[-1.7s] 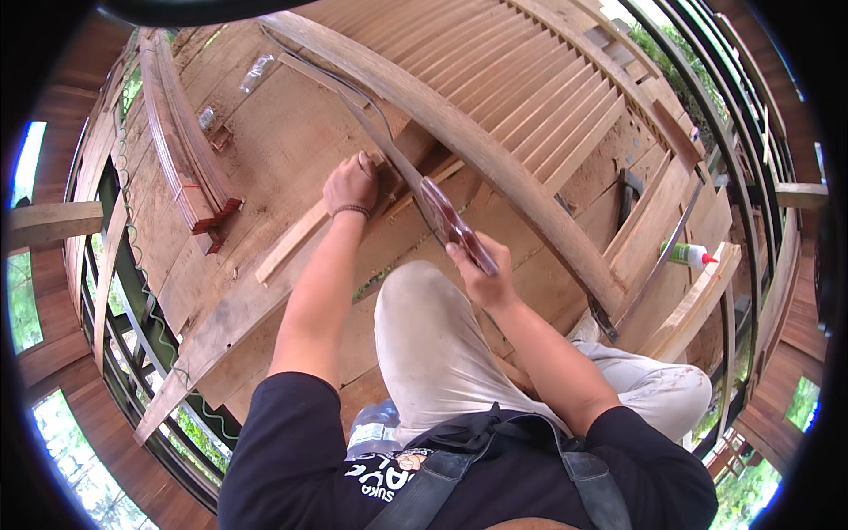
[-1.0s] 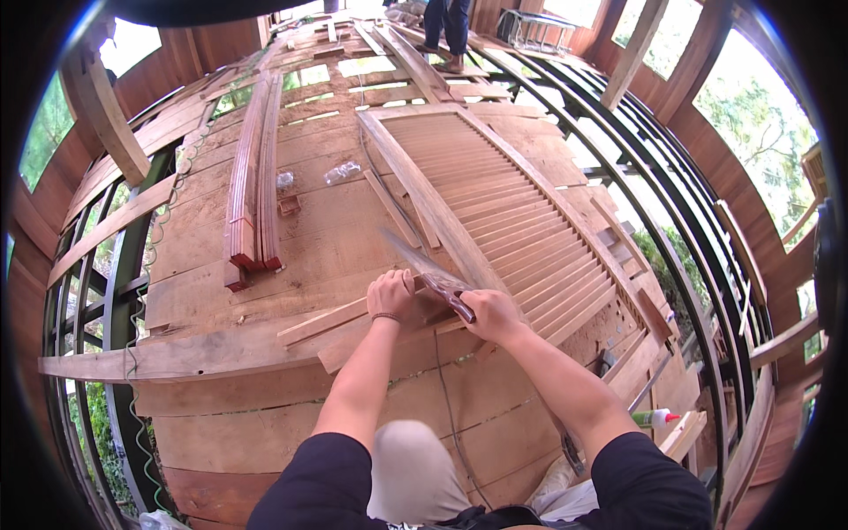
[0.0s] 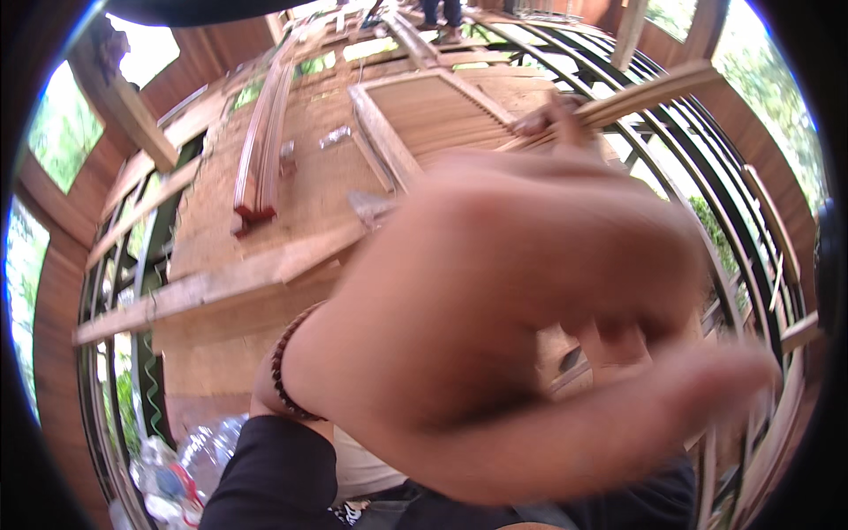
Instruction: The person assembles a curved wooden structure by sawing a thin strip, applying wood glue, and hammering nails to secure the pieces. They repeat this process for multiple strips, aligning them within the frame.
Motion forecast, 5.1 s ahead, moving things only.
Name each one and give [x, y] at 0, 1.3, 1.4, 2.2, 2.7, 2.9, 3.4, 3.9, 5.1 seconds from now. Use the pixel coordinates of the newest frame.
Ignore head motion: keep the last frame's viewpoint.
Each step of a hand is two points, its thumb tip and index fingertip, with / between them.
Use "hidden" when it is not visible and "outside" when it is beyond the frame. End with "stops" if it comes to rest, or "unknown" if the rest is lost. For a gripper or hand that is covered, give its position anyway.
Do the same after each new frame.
flat brown wooden slat: [623, 106] [509, 175] [526, 191] [550, 234] [540, 235] [540, 238] [538, 244] [541, 247] [569, 246]
thin light wooden slat: [620, 98] [507, 170] [522, 187] [486, 213] [481, 223] stops
left hand: [664, 295]/[651, 211] [477, 189]/[481, 208] [491, 204]/[490, 216] [478, 226]/[470, 211] [515, 242]/[514, 236] [511, 247]/[512, 241] [513, 254]/[510, 246] [520, 260]/[516, 245] [524, 260]/[530, 240]
right hand: [546, 105]/[548, 115] [516, 142]/[496, 165] [523, 157]/[505, 180] [573, 215]/[569, 216] [589, 196]/[586, 202] [598, 198]/[597, 204] [589, 210]/[587, 214] [583, 215]/[580, 222] [605, 229]/[602, 245]

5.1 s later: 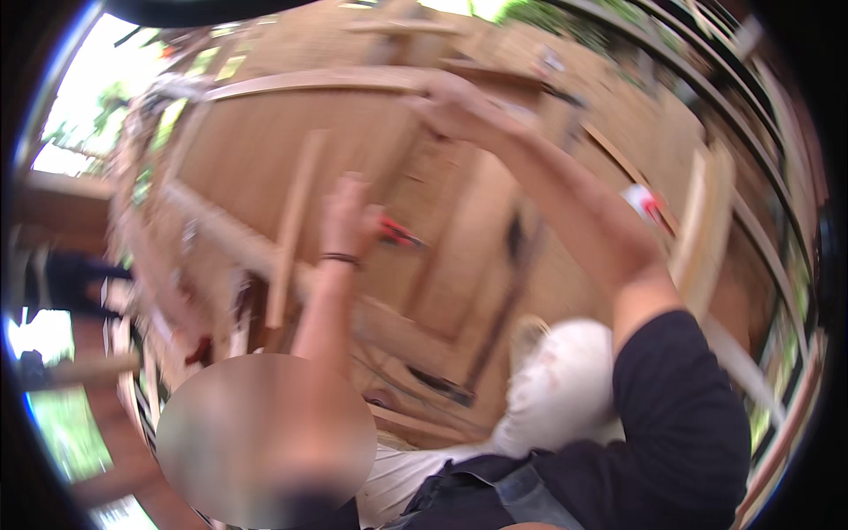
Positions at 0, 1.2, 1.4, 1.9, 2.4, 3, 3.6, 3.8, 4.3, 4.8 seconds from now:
flat brown wooden slat: [395, 156] [165, 244] [127, 284] [99, 334] [101, 314] [125, 290] [150, 275] [150, 273] [147, 273] [141, 278]
green and white glue bottle with red nozzle: [639, 201] [728, 102] hidden hidden hidden hidden [77, 434] [87, 456] [80, 440] [64, 422]
left hand: [371, 207]/[359, 182] [123, 232]/[126, 218] [105, 275]/[103, 269] [92, 330]/[93, 324] [88, 315]/[89, 304] [100, 286]/[103, 273] [110, 266]/[117, 248] [109, 264]/[118, 246] [108, 263]/[116, 250] [103, 269]/[110, 253]
right hand: [409, 106]/[426, 125] [733, 107]/[707, 69] unknown

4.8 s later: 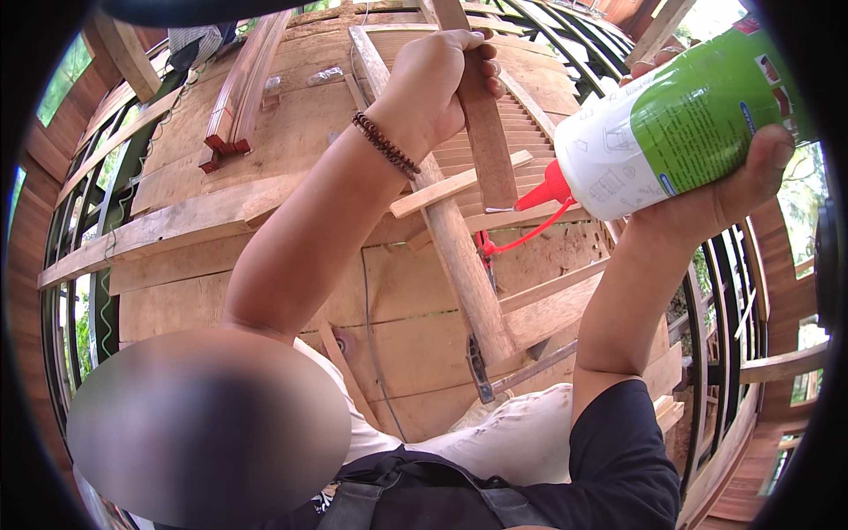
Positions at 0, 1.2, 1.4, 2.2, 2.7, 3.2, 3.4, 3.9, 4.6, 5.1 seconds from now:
flat brown wooden slat: [474, 79] [461, 76] [463, 75] [456, 72] [442, 66] [444, 76] [447, 75] [442, 76] [434, 73] [411, 114]
green and white glue bottle with red nozzle: [673, 125] [645, 100] [639, 98] [657, 101] [646, 96] [643, 94] [649, 95] [658, 98] [695, 115] [650, 323]
left hand: [479, 35]/[488, 41] [453, 31]/[457, 35] [453, 36]/[458, 37] [444, 30]/[449, 31] [420, 19]/[444, 31] [438, 30]/[438, 38] [438, 33]/[440, 39] [436, 32]/[437, 38] [439, 55]/[448, 56] [423, 53]/[431, 60]
right hand: [779, 156]/[718, 52] [725, 110]/[664, 26] [722, 111]/[664, 24] [726, 114]/[674, 37] [712, 103]/[667, 37] [721, 98]/[661, 31] [719, 96]/[657, 31] [728, 98]/[671, 35] [750, 101]/[715, 75] [620, 358]/[636, 326]

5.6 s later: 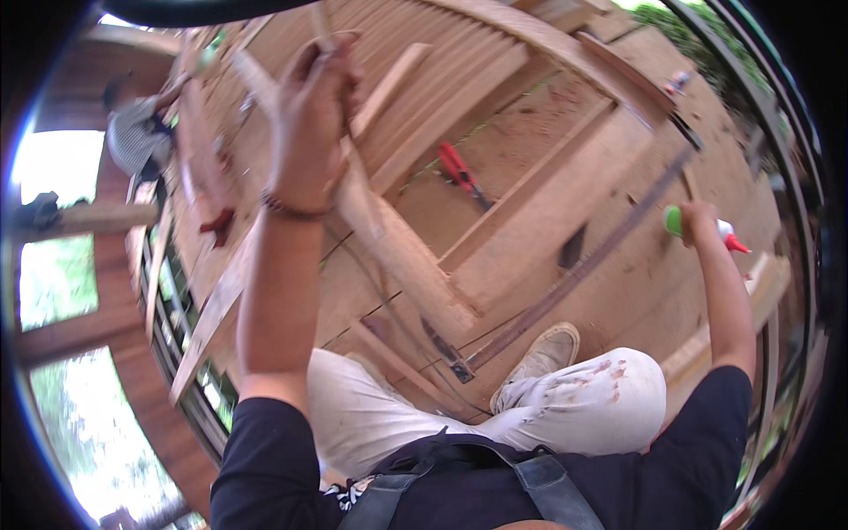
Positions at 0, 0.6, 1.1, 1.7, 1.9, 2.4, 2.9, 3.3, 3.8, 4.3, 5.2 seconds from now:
flat brown wooden slat: [338, 99] [388, 21] [464, 76] [471, 89] [471, 91] [467, 103] [467, 107] [468, 108] [468, 110] stops
dark hatchet-style hammer: [572, 246] [572, 246] [572, 246] [569, 256] [576, 253] [620, 216] [700, 272] [642, 43] [569, 14] [572, 20] [574, 10]
left hand: [330, 47]/[348, 41] [423, 22]/[411, 19] [495, 83]/[478, 77] [488, 104]/[459, 74] [490, 107]/[465, 85] [484, 111]/[471, 79] [472, 129]/[465, 96] stops
right hand: [690, 245]/[688, 225] [671, 223]/[674, 215] [621, 238]/[623, 225] [595, 242]/[599, 239] [591, 227]/[595, 223] [610, 253]/[612, 250] [650, 323]/[657, 317] [662, 135]/[668, 113] [610, 60]/[609, 52] [615, 65]/[613, 59] [612, 76]/[607, 58]

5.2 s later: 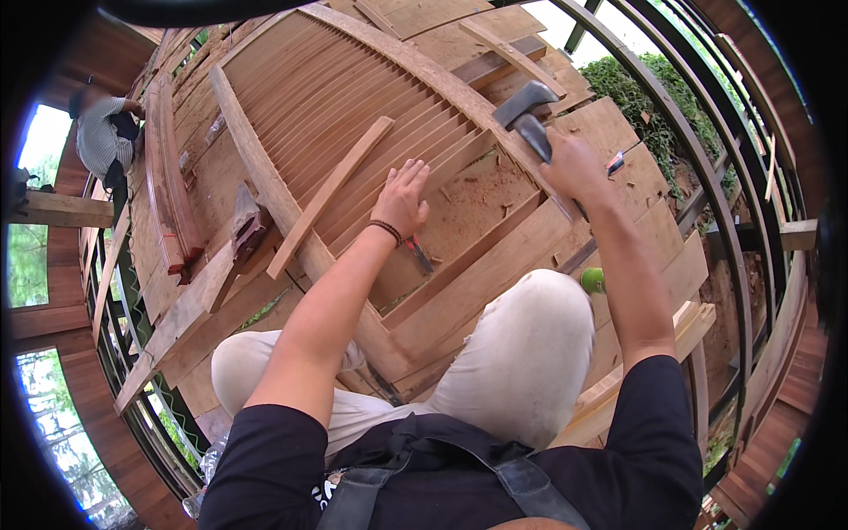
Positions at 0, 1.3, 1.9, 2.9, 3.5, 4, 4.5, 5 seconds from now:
dark hatchet-style hammer: [527, 114] [591, 311] hidden hidden hidden hidden hidden hidden
left hand: [419, 202]/[424, 166] [424, 196]/[430, 166] [434, 198]/[430, 170] [455, 188]/[451, 142] [453, 182]/[453, 147] [453, 175]/[456, 146] stops
right hand: [550, 165]/[550, 146] [558, 359]/[573, 349] [547, 344]/[554, 344] [550, 337]/[555, 339] [555, 337]/[560, 341] [563, 331]/[568, 335] [622, 233]/[631, 233] [500, 156]/[521, 131]

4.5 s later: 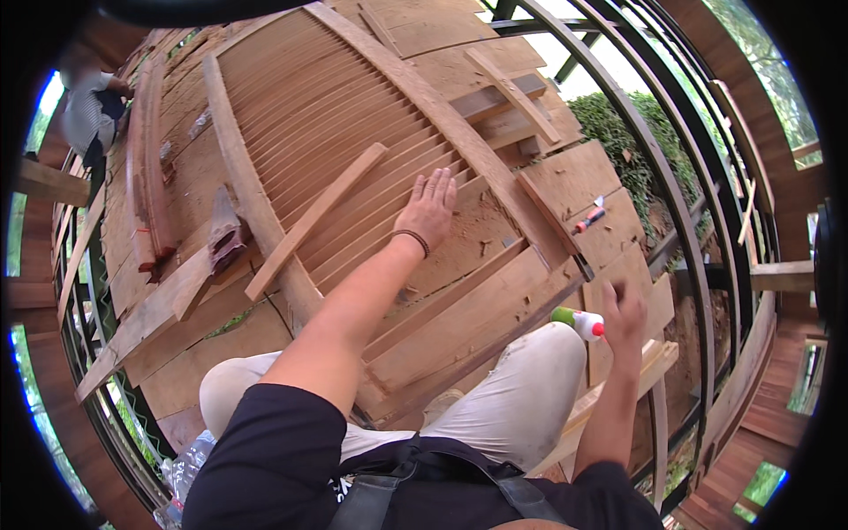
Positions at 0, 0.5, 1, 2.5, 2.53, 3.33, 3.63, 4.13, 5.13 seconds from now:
dark hatchet-style hammer: hidden hidden hidden hidden hidden hidden [585, 397] [638, 186] [550, 151]
left hand: [446, 205]/[450, 177] [448, 207]/[455, 177] [451, 209]/[456, 180] [451, 211]/[456, 182] [449, 211]/[454, 181] [412, 218]/[430, 185] [411, 222]/[429, 188] [416, 217]/[433, 186] unknown
right hand: [601, 285]/[609, 285] [491, 195]/[514, 170] [488, 194]/[511, 180] [494, 181]/[521, 167] [499, 175]/[523, 160] [493, 370]/[497, 366] [565, 404]/[575, 396] [598, 172]/[595, 158] [523, 142]/[523, 142]

